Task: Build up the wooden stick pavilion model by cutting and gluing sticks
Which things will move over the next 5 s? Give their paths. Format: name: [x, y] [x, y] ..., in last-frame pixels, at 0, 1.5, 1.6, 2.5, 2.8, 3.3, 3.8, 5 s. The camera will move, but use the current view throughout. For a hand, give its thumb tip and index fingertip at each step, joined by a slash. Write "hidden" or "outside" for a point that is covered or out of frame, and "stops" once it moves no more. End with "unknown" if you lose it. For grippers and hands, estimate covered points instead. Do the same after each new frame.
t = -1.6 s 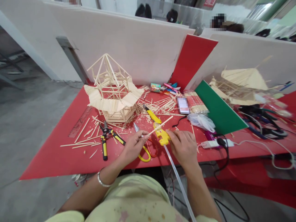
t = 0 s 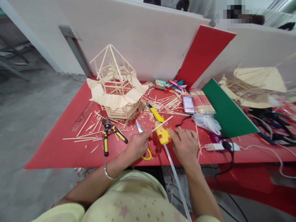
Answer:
left hand: [146, 137]/[152, 130] [151, 134]/[155, 132] [151, 135]/[155, 133] [148, 136]/[154, 132] [147, 136]/[153, 133] [145, 136]/[151, 133] [148, 133]/[153, 131] [151, 132]/[151, 133]

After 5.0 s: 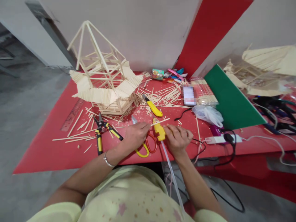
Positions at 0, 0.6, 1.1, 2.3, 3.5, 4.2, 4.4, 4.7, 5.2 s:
thin wooden stick: [159, 122] [160, 123] [160, 122] [158, 122] [157, 117] [153, 116] [156, 116] [156, 119] [157, 121]
left hand: [147, 128]/[148, 130] [148, 129]/[150, 128] [148, 128]/[149, 129] [146, 127]/[147, 129] [146, 126]/[149, 124] [143, 123]/[145, 123] [143, 124]/[146, 122] [143, 126]/[146, 125] [143, 128]/[146, 128]

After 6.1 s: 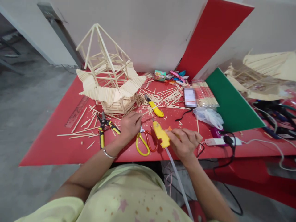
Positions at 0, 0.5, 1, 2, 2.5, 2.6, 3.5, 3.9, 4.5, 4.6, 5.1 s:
yellow hot glue gun: [162, 135] [170, 120] [172, 123] [170, 119] [167, 121] [171, 123] [168, 126] [168, 128] [173, 125] [174, 125] [186, 123]
thin wooden stick: [148, 111] [151, 118] [150, 116] [150, 122] [149, 123] [149, 120] [156, 121] [157, 121] [155, 118] [158, 120] [154, 117]
left hand: [142, 118]/[144, 117] [148, 122]/[149, 123] [147, 122]/[146, 125] [149, 126]/[148, 129] [148, 126]/[148, 129] [147, 124]/[147, 127] [147, 126]/[149, 126] [146, 126]/[149, 127] [144, 126]/[148, 125] [145, 127]/[150, 126] [143, 125]/[147, 124]
right hand: [170, 134]/[169, 130] [167, 123]/[168, 123] [168, 126]/[172, 124] [169, 124]/[171, 120] [171, 123]/[171, 120] [172, 125]/[173, 121] [176, 126]/[172, 122] [177, 128]/[174, 125] [180, 127]/[180, 122] [180, 127]/[181, 122] [181, 127]/[186, 127]

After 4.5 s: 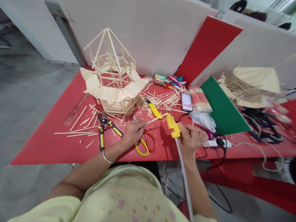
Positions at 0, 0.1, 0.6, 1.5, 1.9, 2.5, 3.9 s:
yellow hot glue gun: [173, 126] [174, 126] [185, 125] [168, 129] [180, 133] [185, 142] [172, 138]
thin wooden stick: [156, 119] [159, 121] [155, 118] [155, 127] [153, 121] [150, 118] [139, 120]
left hand: [145, 126]/[149, 126] [146, 128]/[150, 126] [144, 125]/[148, 125] [148, 129]/[147, 133] [147, 125]/[144, 131] [147, 123]/[146, 126] [141, 133]/[142, 132]
right hand: [179, 129]/[180, 124] [179, 129]/[180, 124] [180, 129]/[184, 129] [175, 132]/[173, 128] [182, 135]/[185, 130] [181, 146]/[180, 148] [141, 142]/[141, 136]

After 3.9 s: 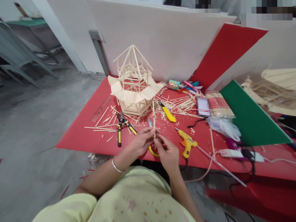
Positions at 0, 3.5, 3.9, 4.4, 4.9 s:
thin wooden stick: [154, 120] [93, 117] [91, 125] [87, 127] [88, 127]
left hand: [156, 131]/[156, 131] [87, 126]/[92, 125] [81, 130]/[83, 130] [76, 131]/[79, 129] [78, 131]/[81, 130]
right hand: [155, 140]/[155, 135] [99, 129]/[101, 131] [95, 134]/[98, 136] [88, 135]/[94, 134] [86, 138]/[94, 136]

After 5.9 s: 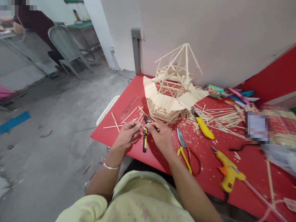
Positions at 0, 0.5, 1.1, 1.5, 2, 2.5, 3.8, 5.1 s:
left hand: [142, 125]/[142, 127] [150, 124]/[145, 130] [171, 122]/[166, 123] [173, 124]/[172, 125] [173, 125]/[173, 126] [173, 125]/[172, 126] stops
right hand: [147, 124]/[146, 129] [154, 133]/[158, 139] [180, 122]/[176, 124] [178, 125]/[172, 125] [178, 126]/[173, 127] [178, 127]/[173, 125] [177, 127]/[173, 127] [177, 127]/[172, 123]

